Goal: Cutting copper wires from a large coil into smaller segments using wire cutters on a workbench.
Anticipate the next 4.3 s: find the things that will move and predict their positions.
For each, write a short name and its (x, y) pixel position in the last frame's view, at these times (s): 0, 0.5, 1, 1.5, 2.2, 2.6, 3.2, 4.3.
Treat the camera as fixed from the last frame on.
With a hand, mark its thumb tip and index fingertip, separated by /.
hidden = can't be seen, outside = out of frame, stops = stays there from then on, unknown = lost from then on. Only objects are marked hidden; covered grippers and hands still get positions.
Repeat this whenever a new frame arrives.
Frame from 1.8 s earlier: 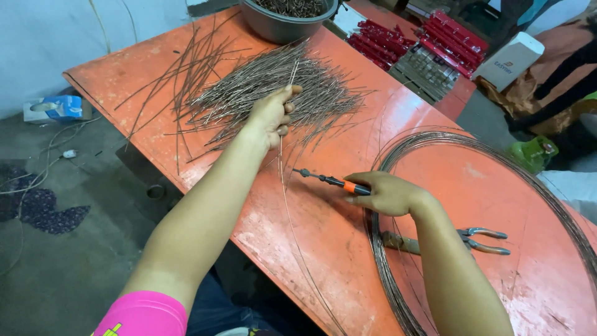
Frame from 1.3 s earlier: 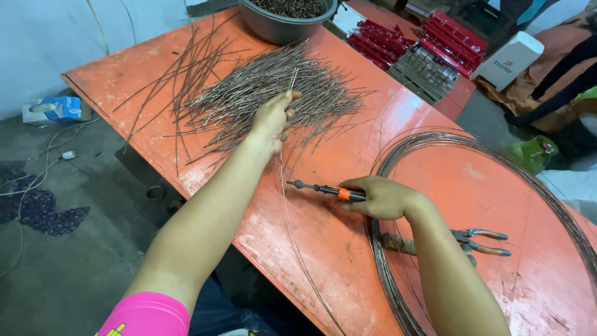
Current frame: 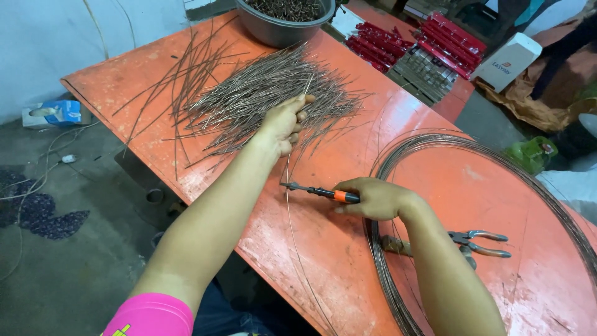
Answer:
orange and black wire cutters: (332, 194) (340, 184) (347, 156) (345, 164) (343, 165) (341, 170) (329, 196) (332, 193)
long copper wire strand of the coil: (293, 235) (307, 224) (325, 220) (304, 244) (292, 249) (271, 244) (287, 239) (305, 238)
short copper measuring wire: (295, 129) (264, 139) (300, 206) (295, 199) (291, 196) (266, 166) (273, 130) (275, 128)
left hand: (302, 95)/(311, 96) (268, 101)/(276, 99) (307, 163)/(317, 162) (301, 166)/(311, 165) (297, 163)/(308, 164) (272, 135)/(283, 136) (278, 103)/(287, 102) (277, 97)/(286, 97)
right hand: (336, 210)/(329, 193) (347, 203)/(344, 184) (345, 178)/(349, 166) (346, 185)/(344, 173) (339, 189)/(348, 188) (337, 187)/(348, 191) (336, 210)/(331, 197) (339, 210)/(335, 198)

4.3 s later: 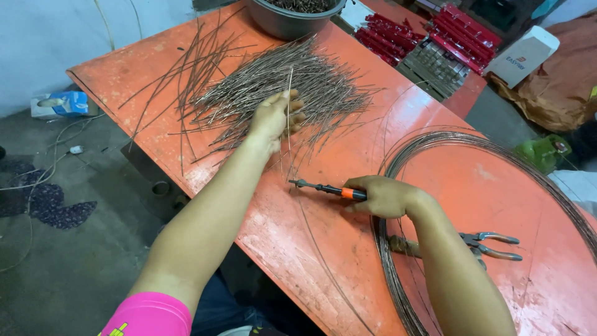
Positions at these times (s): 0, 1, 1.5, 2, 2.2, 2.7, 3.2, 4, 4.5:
orange and black wire cutters: (340, 191) (356, 160) (354, 163) (351, 165) (350, 167) (345, 187) (342, 198) (337, 198) (337, 198)
long copper wire strand of the coil: (312, 235) (333, 234) (319, 244) (315, 249) (314, 250) (308, 237) (281, 243) (294, 246) (291, 244)
short copper measuring wire: (283, 123) (310, 205) (305, 201) (302, 203) (302, 202) (280, 148) (284, 135) (297, 132) (298, 129)
left hand: (285, 92)/(294, 92) (315, 166)/(325, 164) (309, 166)/(320, 165) (304, 168)/(315, 167) (304, 166)/(314, 166) (284, 117)/(295, 117) (293, 106)/(302, 106) (302, 101)/(313, 99) (304, 97)/(315, 98)
right hand: (346, 209)/(342, 196) (359, 182)/(357, 170) (356, 184)/(355, 173) (352, 185)/(359, 184) (351, 188)/(364, 191) (352, 202)/(348, 193) (349, 214)/(341, 198) (341, 212)/(331, 196) (340, 210)/(335, 201)

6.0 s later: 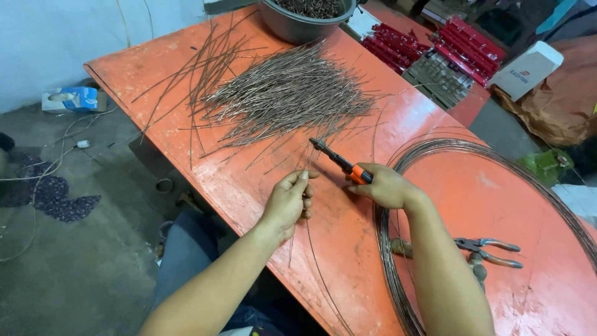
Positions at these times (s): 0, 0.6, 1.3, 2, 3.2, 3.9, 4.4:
orange and black wire cutters: (350, 169) (349, 169) (350, 168) (357, 181) (363, 205) stops
long copper wire strand of the coil: (313, 254) (306, 252) (304, 255) (314, 244) (335, 245) stops
short copper measuring wire: (298, 211) (296, 209) (294, 204) (296, 160) (305, 147) (310, 146) (313, 146)
left hand: (305, 175)/(317, 174) (302, 174)/(313, 175) (301, 172)/(312, 173) (298, 129)/(307, 131) (304, 118)/(314, 118) (308, 116)/(318, 116) (310, 118)/(321, 118)
right hand: (350, 190)/(349, 179) (349, 188)/(352, 183) (349, 191)/(359, 193) (355, 197)/(357, 198) (373, 222)/(365, 205) (378, 223)/(372, 201) (375, 221)/(371, 198)

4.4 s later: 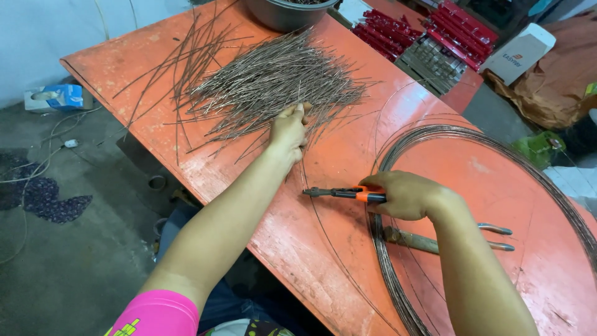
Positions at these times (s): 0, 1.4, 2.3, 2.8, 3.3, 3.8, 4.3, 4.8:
orange and black wire cutters: (354, 193) (377, 171) (360, 176) (364, 185) (360, 199) (357, 194) (356, 199) (385, 171)
long copper wire strand of the coil: (326, 235) (356, 243) (341, 257) (331, 255) (331, 244) (332, 241) (330, 243) (357, 229)
short copper measuring wire: (301, 135) (337, 225) (322, 228) (297, 182) (291, 145) (297, 141) (299, 142) (316, 196)
left hand: (297, 106)/(309, 107) (331, 187)/(340, 184) (316, 191)/(326, 188) (289, 150)/(299, 147) (285, 112)/(296, 110) (293, 110)/(304, 108) (296, 113)/(306, 111) (315, 160)/(324, 158)
right hand: (365, 208)/(361, 186) (383, 191)/(380, 180) (364, 196)/(368, 190) (372, 200)/(367, 193) (373, 215)/(363, 195) (366, 208)/(359, 190) (367, 220)/(361, 201) (393, 188)/(398, 183)

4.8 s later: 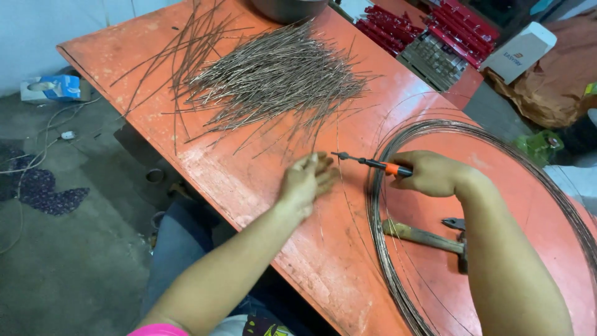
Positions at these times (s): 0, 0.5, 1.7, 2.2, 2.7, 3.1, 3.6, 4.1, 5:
orange and black wire cutters: (383, 166) (372, 158) (365, 168) (368, 185) (374, 183) (367, 181) (365, 187) (375, 173) (356, 159)
long copper wire strand of the coil: (354, 224) (352, 237) (338, 248) (341, 236) (345, 232) (341, 224) (338, 226) (347, 238) (347, 238)
short copper measuring wire: (314, 191) (330, 211) (318, 210) (294, 140) (306, 126) (309, 126) (309, 133) (285, 121) hidden
left hand: (313, 155)/(322, 153) (329, 174)/(342, 173) (317, 172)/(326, 174) (293, 112)/(303, 112) (303, 100)/(314, 100) (306, 99)/(318, 99) (305, 101)/(317, 102) (281, 91)/(293, 90) (327, 128)/(321, 117)
right hand: (392, 183)/(397, 179) (379, 178)/(374, 166) (364, 186)/(381, 190) (378, 200)/(367, 184) (385, 197)/(373, 177) (381, 190)/(369, 170) (376, 195)/(363, 178) (378, 184)/(388, 180) (356, 177)/(374, 156)

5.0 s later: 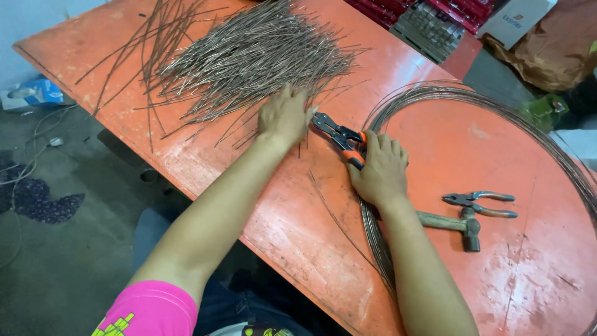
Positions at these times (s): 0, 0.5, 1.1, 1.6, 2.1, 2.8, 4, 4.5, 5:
orange and black wire cutters: (346, 141) (349, 142) (334, 138) (322, 128) (313, 143) stops
long copper wire strand of the coil: (342, 229) (342, 229) (342, 229) (337, 233) (331, 238) (387, 232) (395, 160) (362, 193) (329, 213)
left hand: (312, 110)/(305, 99) (286, 112)/(293, 94) (305, 116)/(305, 102) (310, 123)/(308, 110) (305, 125)/(306, 110) (305, 122)/(305, 108) (325, 150)/(312, 142) (323, 128)/(318, 125) (314, 125)/(315, 104)
right hand: (346, 159)/(363, 136) (349, 161)/(363, 134) (335, 158)/(355, 129) (314, 152)/(332, 148) (315, 221)/(313, 223) (369, 221)/(366, 217) (392, 181)/(397, 164) (361, 193)/(367, 193) (334, 244)/(345, 253)

